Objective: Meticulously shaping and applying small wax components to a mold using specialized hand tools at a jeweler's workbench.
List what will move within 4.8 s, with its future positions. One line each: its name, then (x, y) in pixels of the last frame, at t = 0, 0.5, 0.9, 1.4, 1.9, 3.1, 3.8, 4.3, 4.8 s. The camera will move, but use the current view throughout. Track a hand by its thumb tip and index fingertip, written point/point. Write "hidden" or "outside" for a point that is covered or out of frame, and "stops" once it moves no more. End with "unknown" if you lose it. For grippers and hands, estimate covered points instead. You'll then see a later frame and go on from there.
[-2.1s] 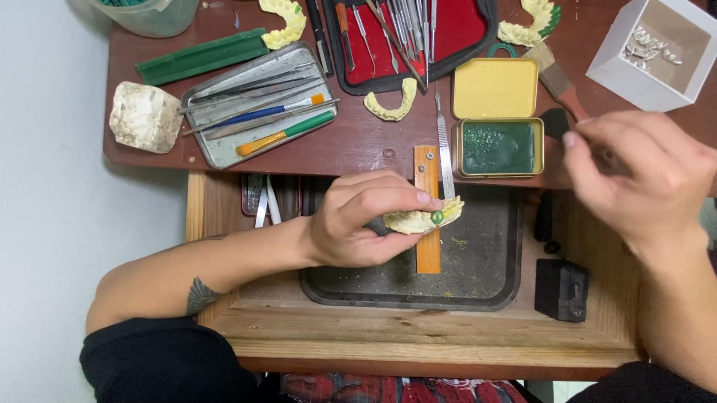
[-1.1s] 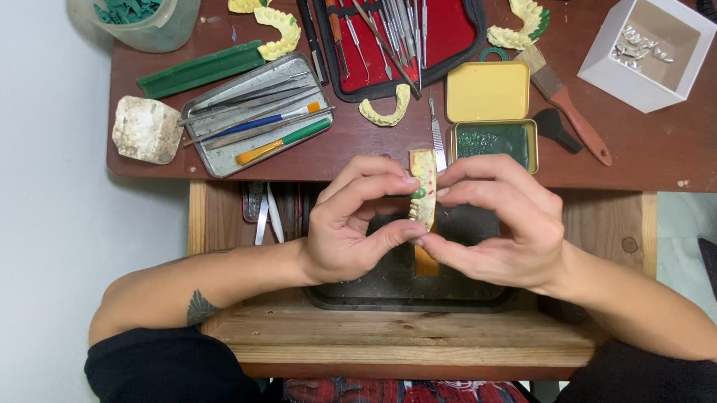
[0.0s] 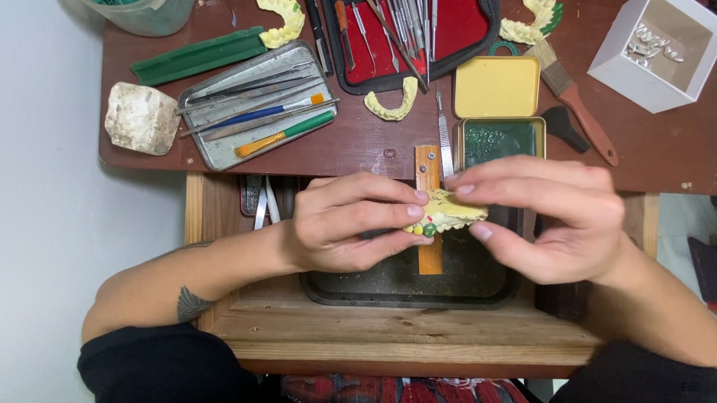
yellow dental cast with green wax tooth: (445, 213) (442, 220) (441, 222) (439, 227) (438, 227) (434, 234) (426, 238) (432, 241) (433, 239)
left hand: (426, 241)/(416, 213) (423, 244)/(411, 217) (423, 245)/(411, 219) (423, 247)/(411, 224) (424, 247)/(414, 223) (416, 249)/(408, 230) (414, 252)/(403, 236) stops
right hand: (468, 221)/(461, 191) (644, 381)/(606, 383) (690, 399)/(587, 378) (448, 265)/(447, 258) (440, 257)/(442, 249) (450, 250)/(462, 218) (438, 247)/(452, 219) (446, 263)/(459, 228) (450, 256)/(462, 227)

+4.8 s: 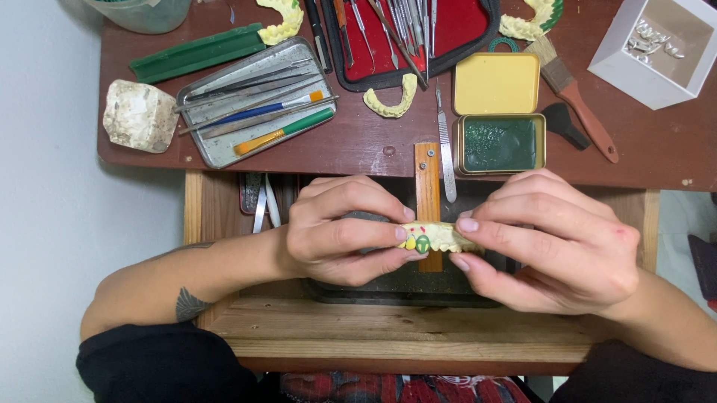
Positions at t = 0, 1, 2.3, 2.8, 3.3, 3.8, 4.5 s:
yellow dental cast with green wax tooth: (434, 236) (429, 214) (415, 202) (407, 191) (401, 192) (406, 185) (405, 192)
flat-handled steel scalpel: (445, 146) (445, 146) (510, 151) (614, 267) (532, 278) (520, 287) (517, 312)
left hand: (419, 251)/(403, 233) (423, 237)/(422, 193) (413, 222)/(398, 195) (402, 208)/(394, 191) (399, 212)/(391, 190) (398, 213)/(394, 190) (394, 232)/(395, 203)
right hand: (451, 253)/(463, 224) (447, 235)/(458, 204) (479, 144)/(494, 142) (508, 247)/(544, 225) (433, 256)/(455, 247) (426, 238)/(445, 241) (435, 264)/(454, 263)

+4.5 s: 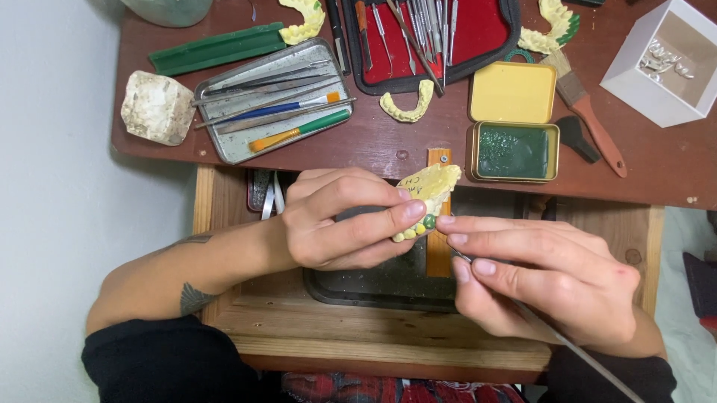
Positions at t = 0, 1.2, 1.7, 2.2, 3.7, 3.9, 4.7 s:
yellow dental cast with green wax tooth: (426, 196) (420, 197) (421, 199) (422, 202) (419, 199) (419, 199) (438, 217)
flat-handled steel scalpel: (538, 319) (529, 327) (527, 331) (549, 310) (561, 292) (561, 292) (514, 327)
right hand: (452, 268)/(473, 268) (442, 264)/(468, 267) (447, 264)/(472, 274) (456, 261)/(478, 271) (450, 244)/(486, 260) (454, 244)/(486, 257) (454, 299)/(470, 280)

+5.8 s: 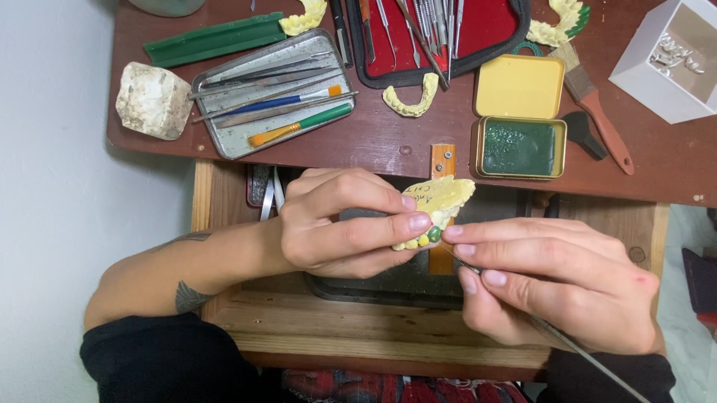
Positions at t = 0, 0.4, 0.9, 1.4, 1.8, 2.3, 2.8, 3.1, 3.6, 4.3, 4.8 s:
yellow dental cast with green wax tooth: (435, 206) (430, 200) (430, 201) (431, 201) (431, 203) (431, 202) (437, 207) (441, 216) (442, 219) (449, 215) (450, 210)
flat-handled steel scalpel: (543, 322) (547, 316) (548, 316) (560, 315) (571, 311) (577, 300) (580, 302) (527, 334) (515, 338) (549, 326) (545, 324)
right hand: (460, 278)/(480, 277) (459, 266)/(480, 267) (459, 266)/(482, 268) (454, 256)/(485, 269) (454, 248)/(494, 266) (458, 249)/(498, 263) (471, 263)/(503, 264) (456, 285)/(468, 281) (460, 295)/(458, 264) (459, 279)/(487, 291) (456, 265)/(481, 279)

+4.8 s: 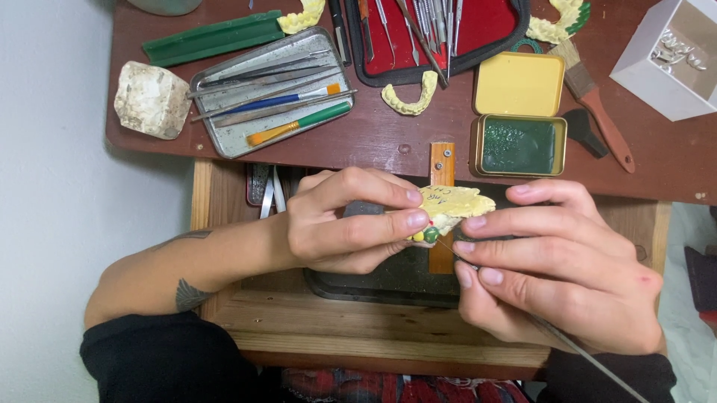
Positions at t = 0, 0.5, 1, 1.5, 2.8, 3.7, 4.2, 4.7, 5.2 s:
right hand: (455, 265)/(479, 279) (451, 263)/(477, 285) (452, 255)/(481, 275) (452, 260)/(484, 277) (460, 257)/(484, 278) (452, 263)/(478, 297) (457, 267)/(487, 290) (457, 267)/(486, 289) (456, 266)/(483, 283)

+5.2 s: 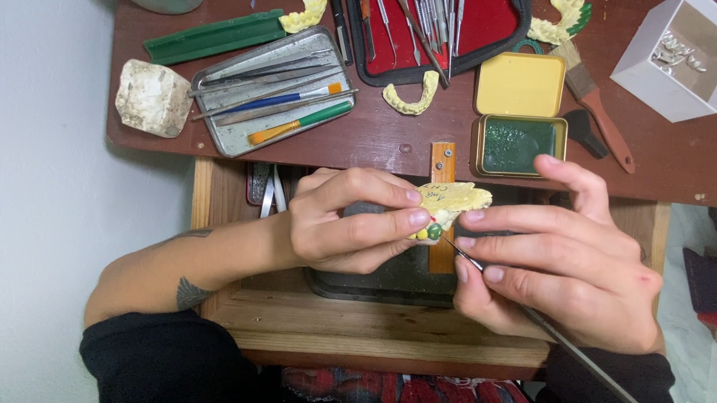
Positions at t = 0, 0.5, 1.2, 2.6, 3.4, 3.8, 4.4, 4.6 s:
yellow dental cast with green wax tooth: (448, 206) (434, 212) (429, 202) (430, 209) stops
flat-handled steel scalpel: (540, 321) (559, 318) (560, 316) (560, 321) (566, 316) (571, 310) stops
left hand: (423, 227)/(422, 214) (416, 242)/(421, 222) (409, 230)/(418, 228) (419, 236)/(419, 229) stops
right hand: (457, 265)/(485, 282) (465, 266)/(502, 284) (462, 256)/(501, 274) (462, 267)/(499, 283) (463, 257)/(501, 280) (461, 253)/(505, 268) stops

